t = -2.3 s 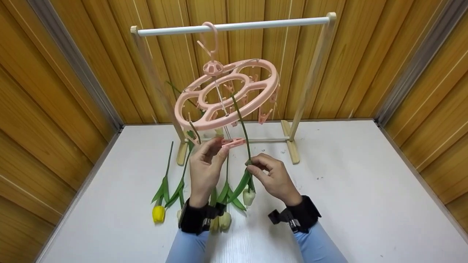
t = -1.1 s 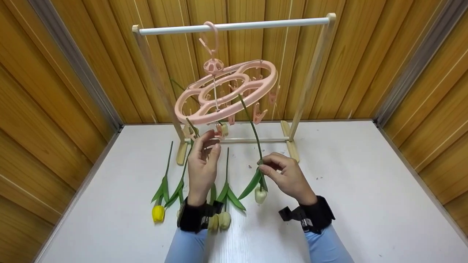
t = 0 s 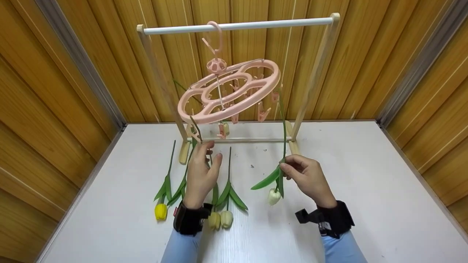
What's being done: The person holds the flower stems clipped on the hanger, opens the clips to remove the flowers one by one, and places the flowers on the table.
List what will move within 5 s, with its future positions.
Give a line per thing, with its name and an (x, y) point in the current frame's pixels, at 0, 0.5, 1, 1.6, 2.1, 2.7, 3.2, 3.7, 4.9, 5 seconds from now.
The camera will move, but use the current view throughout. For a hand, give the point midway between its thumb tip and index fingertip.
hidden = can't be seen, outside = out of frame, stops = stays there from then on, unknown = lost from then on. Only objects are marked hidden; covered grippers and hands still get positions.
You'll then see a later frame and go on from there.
white tulip with green stem: (282, 168) (280, 172) (273, 174) (265, 179) (261, 184) (257, 188) (257, 190) stops
left hand: (222, 151) (227, 156) (227, 158) (227, 158) (227, 161) (231, 165) (230, 164) (230, 164) (215, 157) (213, 156)
right hand: (284, 168) (282, 171) (275, 174) (266, 181) (262, 186) (260, 190) (259, 192) (259, 195) (265, 191) (263, 192)

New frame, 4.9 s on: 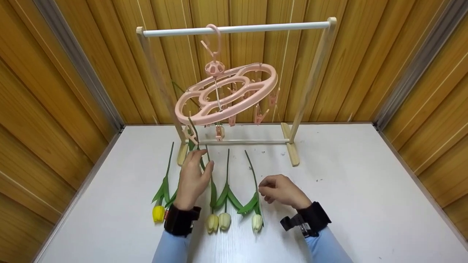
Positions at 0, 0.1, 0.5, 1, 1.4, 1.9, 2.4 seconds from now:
white tulip with green stem: (197, 147) (197, 147) (197, 147) (197, 147) (197, 147) (203, 152) (209, 154)
left hand: (214, 158) (211, 157) (202, 153) (188, 140) (187, 135) (193, 138) (198, 142)
right hand: (263, 193) (262, 193) (257, 197) (254, 185) (254, 173) (251, 173) (248, 174)

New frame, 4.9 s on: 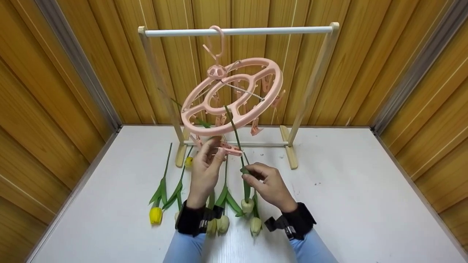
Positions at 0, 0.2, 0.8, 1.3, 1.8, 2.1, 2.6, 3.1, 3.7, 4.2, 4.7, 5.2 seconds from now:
left hand: (227, 145) (228, 147) (228, 149) (229, 150) stops

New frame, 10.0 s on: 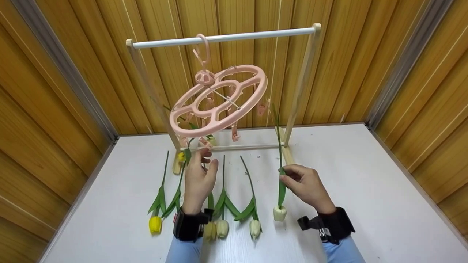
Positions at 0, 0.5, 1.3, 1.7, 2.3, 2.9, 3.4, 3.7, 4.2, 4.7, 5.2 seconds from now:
white tulip with green stem: (282, 172) (281, 172) (279, 175) (278, 176) (276, 180) (274, 183) (273, 186) (272, 187) (272, 191) (272, 193) (270, 195)
left hand: (217, 157) (221, 159) (228, 162) (229, 164) (230, 166) (231, 167) (231, 168) (231, 170) (236, 172) (241, 175) (240, 175)
right hand: (283, 177) (283, 177) (281, 178) (280, 179) (277, 184) (275, 188) (274, 190) (274, 192) (274, 194) (275, 198) (275, 200)

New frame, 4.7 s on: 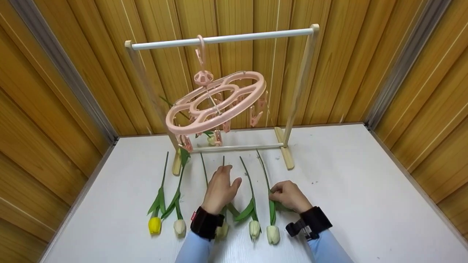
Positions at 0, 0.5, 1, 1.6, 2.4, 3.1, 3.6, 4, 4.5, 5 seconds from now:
left hand: (240, 175) (239, 175) (239, 174) (231, 170) (201, 161) (197, 150) (200, 148) (207, 149) (216, 150) (223, 151)
right hand: (274, 198) (274, 200) (276, 198) (278, 196) (277, 189) (277, 184) (273, 185) (270, 185) (258, 182) (249, 170)

